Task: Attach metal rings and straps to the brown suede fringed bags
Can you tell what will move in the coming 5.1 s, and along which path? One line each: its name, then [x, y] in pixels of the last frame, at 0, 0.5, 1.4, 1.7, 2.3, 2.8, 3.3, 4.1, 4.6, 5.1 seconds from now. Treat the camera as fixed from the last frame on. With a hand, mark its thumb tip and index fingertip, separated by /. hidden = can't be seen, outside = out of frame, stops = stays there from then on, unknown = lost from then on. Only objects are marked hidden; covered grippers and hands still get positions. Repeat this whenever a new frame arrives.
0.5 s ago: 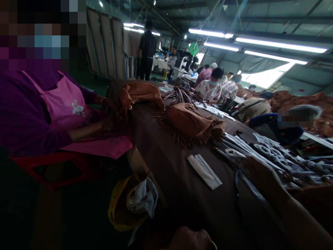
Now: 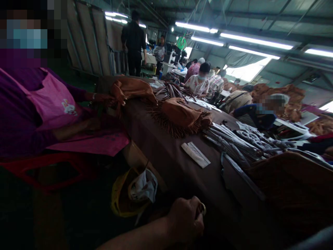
brown suede fringed bag: [174, 233] outside outside outside outside outside outside outside outside outside
plastic-wrapped brown strap: [222, 177] [226, 246] outside outside outside outside outside outside outside outside
left hand: [198, 217]/[199, 211] [199, 219]/[201, 214] [202, 227]/[207, 224] [203, 231]/[207, 227] [201, 225]/[205, 221] [200, 223]/[205, 221] [200, 224]/[204, 220] [200, 222]/[204, 219] [200, 226]/[202, 221] [201, 235]/[201, 227]

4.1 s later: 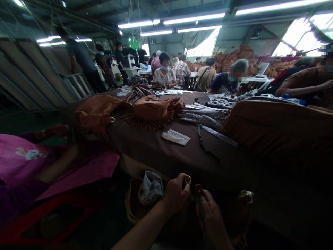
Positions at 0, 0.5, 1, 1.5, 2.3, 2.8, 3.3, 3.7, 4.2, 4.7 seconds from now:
brown suede fringed bag: [211, 222] [205, 226] [204, 227] [204, 228] [203, 229] [203, 231] [201, 235] [201, 237] [205, 246] [203, 246]
plastic-wrapped brown strap: [200, 208] [206, 206] [210, 206] [212, 209] [216, 216] [217, 224] [218, 228] [216, 231] [221, 241] [220, 239]
left hand: [187, 185]/[190, 182] [189, 188]/[190, 185] [192, 194]/[191, 189] [192, 194]/[192, 188] [204, 212]/[198, 186] [205, 218]/[199, 196] [201, 224]/[199, 204] [201, 202]/[195, 201] [205, 223]/[198, 214] [204, 217]/[197, 208]
right hand: [199, 193]/[195, 194] [199, 193]/[199, 203] [199, 195]/[208, 204] [201, 197]/[208, 206] [203, 198]/[209, 212] [201, 205]/[205, 217] [202, 206]/[207, 219] [199, 208]/[206, 223] [206, 220]/[216, 238] [203, 216]/[213, 232]

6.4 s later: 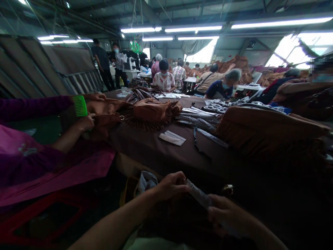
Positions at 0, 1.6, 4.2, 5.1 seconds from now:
brown suede fringed bag: [187, 219] [207, 206] [206, 200] [202, 208]
plastic-wrapped brown strap: [206, 201] [231, 171] [224, 170] [207, 181]
left hand: [190, 189]/[186, 184] [217, 172]/[211, 171] [277, 168]/[262, 180] [235, 195]/[227, 189]
right hand: [206, 208]/[203, 207] [255, 176]/[250, 174] [243, 191]/[245, 186] [226, 194]/[227, 186]

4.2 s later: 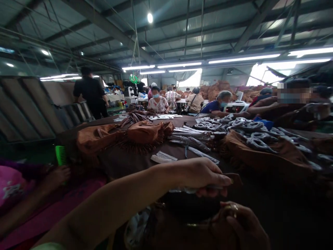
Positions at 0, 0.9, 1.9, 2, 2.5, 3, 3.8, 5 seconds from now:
brown suede fringed bag: [193, 229] [191, 241] [190, 243] [190, 243] [192, 241] [194, 248] [189, 248] [185, 246]
plastic-wrapped brown strap: [195, 190] [193, 205] [191, 213] [192, 215] [188, 219] [189, 223] [188, 214] [183, 208]
left hand: [234, 183]/[225, 196] [220, 219]/[214, 213] [221, 218]/[214, 217] [223, 219]/[215, 218] [216, 214]/[213, 217] [217, 208]/[214, 212] [212, 216]/[209, 220] [203, 216]/[201, 219]
right hand: [230, 214]/[233, 208] [216, 221]/[216, 210] [212, 221]/[210, 211] [213, 223]/[211, 212] [213, 219]/[208, 211] [213, 218]/[209, 209] [213, 216]/[209, 209] [207, 220]/[203, 212]

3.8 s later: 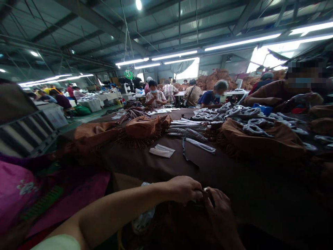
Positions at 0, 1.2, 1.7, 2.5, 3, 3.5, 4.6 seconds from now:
brown suede fringed bag: [185, 226] [181, 224] [178, 224] [173, 225] [174, 223] [181, 229] [175, 225]
plastic-wrapped brown strap: [182, 197] [178, 193] [176, 192] [171, 192] [170, 187] [159, 195] [169, 194]
left hand: [204, 197]/[202, 200] [196, 198]/[195, 200] unknown

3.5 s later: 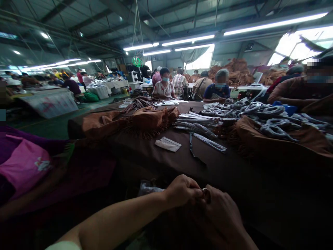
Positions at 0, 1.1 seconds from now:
brown suede fringed bag: [185, 228] [179, 223]
plastic-wrapped brown strap: [164, 190] [175, 191]
left hand: [204, 196]/[204, 199] [204, 201]/[196, 199]
right hand: [205, 197]/[207, 202] [194, 201]/[199, 202]

